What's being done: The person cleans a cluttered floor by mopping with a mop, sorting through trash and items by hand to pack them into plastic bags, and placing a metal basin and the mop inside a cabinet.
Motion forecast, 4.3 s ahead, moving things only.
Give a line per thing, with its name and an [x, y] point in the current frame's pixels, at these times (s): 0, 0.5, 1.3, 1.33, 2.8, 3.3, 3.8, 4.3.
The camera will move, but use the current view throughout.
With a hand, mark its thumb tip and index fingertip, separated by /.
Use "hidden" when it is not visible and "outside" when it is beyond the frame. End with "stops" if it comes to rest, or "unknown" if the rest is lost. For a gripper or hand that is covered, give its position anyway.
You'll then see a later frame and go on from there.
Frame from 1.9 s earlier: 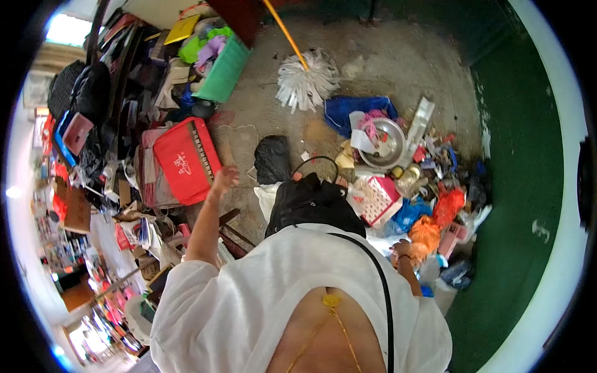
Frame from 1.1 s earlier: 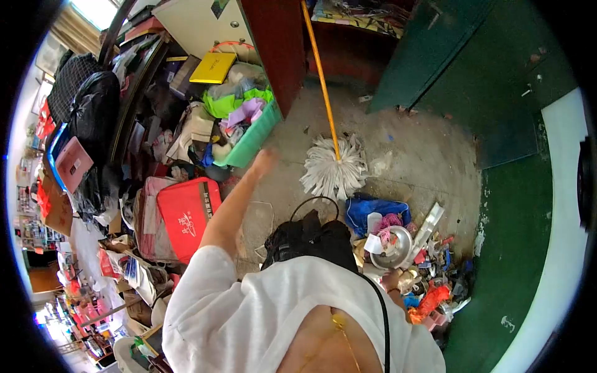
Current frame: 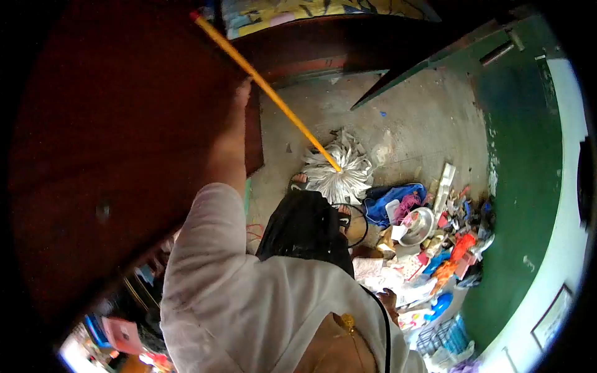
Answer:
white string mop with yellow handle: [285, 109] [288, 107] [406, 312] [407, 317] [404, 353] [442, 321] [493, 221] [521, 248]
left hand: [248, 77]/[243, 77] [263, 68]/[265, 69] [426, 324]/[441, 315] [425, 331]/[440, 322] outside [437, 355]/[444, 353] [474, 215]/[479, 211] [502, 260]/[504, 257]
right hand: [381, 290]/[382, 287] [383, 256]/[384, 250] outside unknown

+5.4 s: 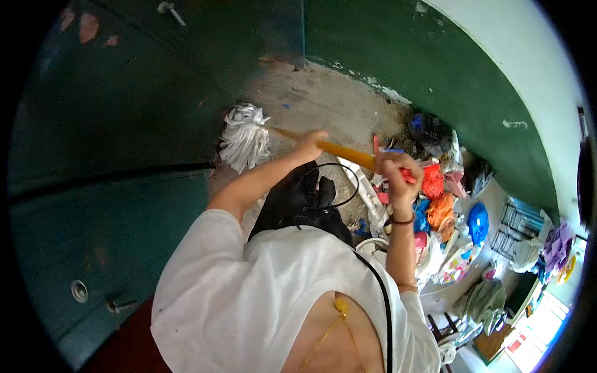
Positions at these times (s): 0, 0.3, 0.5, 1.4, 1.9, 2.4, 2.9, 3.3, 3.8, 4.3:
white string mop with yellow handle: [322, 145] [382, 120] [413, 132] [337, 97] [270, 104] [297, 198] [388, 220] [451, 238] [454, 239] [436, 149]
left hand: [327, 145]/[327, 137] [386, 138]/[391, 131] [407, 153]/[415, 150] [375, 138]/[380, 130] [289, 106]/[285, 104] [310, 177]/[303, 172] [401, 227]/[404, 224] [451, 249]/[459, 245] [452, 264]/[466, 260] [418, 149]/[422, 145]
right hand: [386, 165]/[389, 173] [437, 163]/[436, 174] [421, 165]/[420, 175] [490, 216]/[476, 207] [314, 102]/[319, 118] [365, 228]/[382, 221] [457, 294]/[464, 293] [467, 338]/[473, 334] [481, 369]/[482, 361] [472, 187]/[477, 193]

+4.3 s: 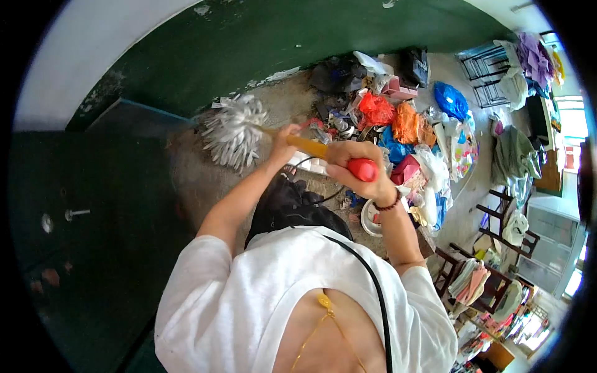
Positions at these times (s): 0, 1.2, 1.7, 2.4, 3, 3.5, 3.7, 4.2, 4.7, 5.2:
white string mop with yellow handle: [294, 141] [418, 179] [323, 236] [353, 289] [346, 358] outside outside [334, 344] hidden hidden
left hand: [300, 136]/[300, 129] [421, 249]/[427, 247] [326, 248]/[335, 245] [348, 306]/[367, 306] [336, 225]/[342, 216] [312, 190]/[310, 188] [332, 192]/[332, 191] [342, 222]/[337, 218] [335, 255]/[332, 254] [331, 290]/[330, 289]
right hand: [331, 173]/[345, 173] outside [372, 366]/[374, 362] outside unknown

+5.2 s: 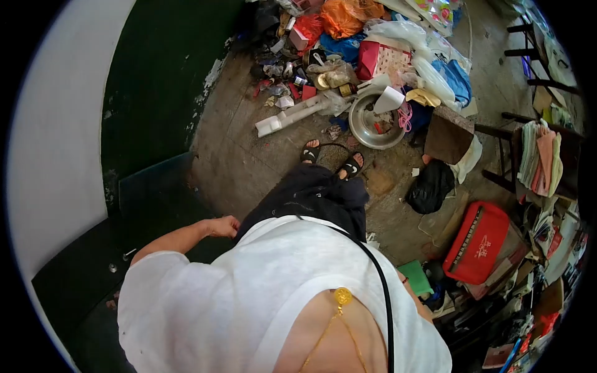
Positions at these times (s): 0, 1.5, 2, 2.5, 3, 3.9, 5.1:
yellowish tub in a clear plastic bag: [333, 76] [320, 79] [319, 57] [304, 52] [283, 60] [256, 82] [273, 102]
clear plastic bag: [334, 103] [334, 103] [334, 103] [334, 103] [323, 73] [279, 96] [295, 98]
small dark box with white label: hidden hidden [296, 81] [296, 81] [296, 81] [287, 83] [278, 99]
left hand: [237, 238]/[237, 237] [296, 73]/[295, 74] [297, 72]/[293, 68] [300, 54]/[299, 53] [272, 60]/[270, 58] [267, 86]/[257, 81] [284, 100]/[275, 100]
right hand: [364, 266]/[359, 266] [319, 79]/[314, 68] [322, 59]/[316, 51] [311, 52]/[312, 46] [317, 62]/[319, 64] [283, 76]/[283, 79] [311, 65]/[316, 54]

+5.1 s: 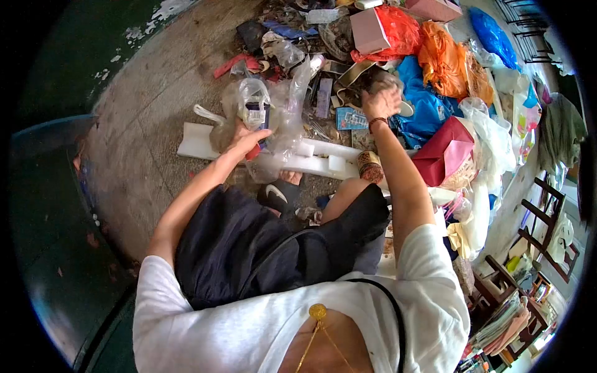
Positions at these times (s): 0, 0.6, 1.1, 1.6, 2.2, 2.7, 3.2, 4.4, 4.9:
pink and white paper gift bag: [446, 155] [446, 155] [446, 155] [440, 137] [490, 146] [424, 93] stops
yellowish tub in a clear plastic bag: [241, 112] [266, 104] [285, 108] [291, 112] [298, 112] [289, 109] stops
clear plastic bag: [285, 126] [325, 141] [322, 151] [326, 154] [333, 163] [324, 158] [321, 157] [322, 156] [317, 156]
small dark box with white label: [255, 114] [276, 121] [296, 127] [301, 131] [305, 131] [295, 123] [289, 123] stops
large white paper sheet: hidden hidden hidden [454, 209] [454, 209] [454, 209] [459, 196] [464, 120] [464, 120]
curved white paper sheet: [435, 234] [435, 234] [435, 234] [435, 234] [435, 234] [435, 234] [435, 234] [452, 216] [418, 101]
left hand: [268, 129]/[247, 114] [285, 167]/[303, 126] [287, 148]/[286, 107] [294, 149]/[293, 113] [299, 150]/[296, 113] [294, 142]/[285, 117] [289, 141]/[282, 117] stops
right hand: [365, 94]/[392, 83] [319, 108]/[317, 93] [406, 116]/[426, 109] [433, 137]/[449, 143] [512, 165]/[511, 162] [428, 164]/[441, 151] [450, 190]/[458, 186] [464, 222]/[466, 218] [417, 118]/[425, 125]

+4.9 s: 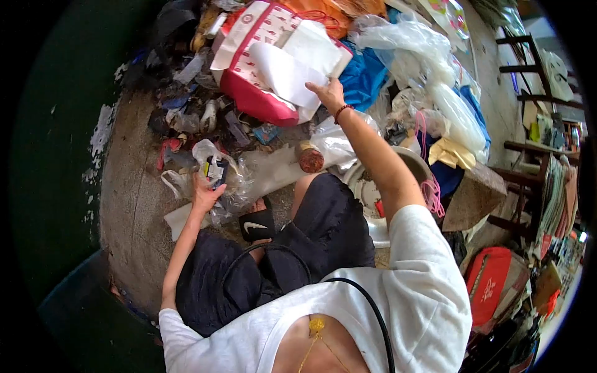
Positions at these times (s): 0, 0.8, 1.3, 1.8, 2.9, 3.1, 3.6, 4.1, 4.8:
pink and white paper gift bag: [275, 65] [267, 59] [418, 103] [509, 340] hidden hidden hidden hidden hidden
yellowish tub in a clear plastic bag: [204, 162] [204, 152] [128, 191] hidden hidden hidden hidden hidden hidden
clear plastic bag: [247, 182] [244, 177] [192, 236] outside hidden hidden hidden outside outside
small dark box with white label: [215, 171] [217, 158] [144, 210] hidden hidden hidden hidden hidden hidden
large white paper sheet: [314, 48] [295, 28] [510, 27] hidden hidden hidden hidden hidden hidden
curved white paper sheet: [287, 75] [270, 50] [457, 111] [514, 367] hidden hidden hidden hidden hidden
left hand: [224, 186]/[211, 169] [219, 177]/[203, 157] [151, 252]/[122, 207] unknown
right hand: [310, 84]/[327, 83] [300, 74]/[303, 72] [473, 157]/[466, 147] [512, 369]/[516, 359] unknown

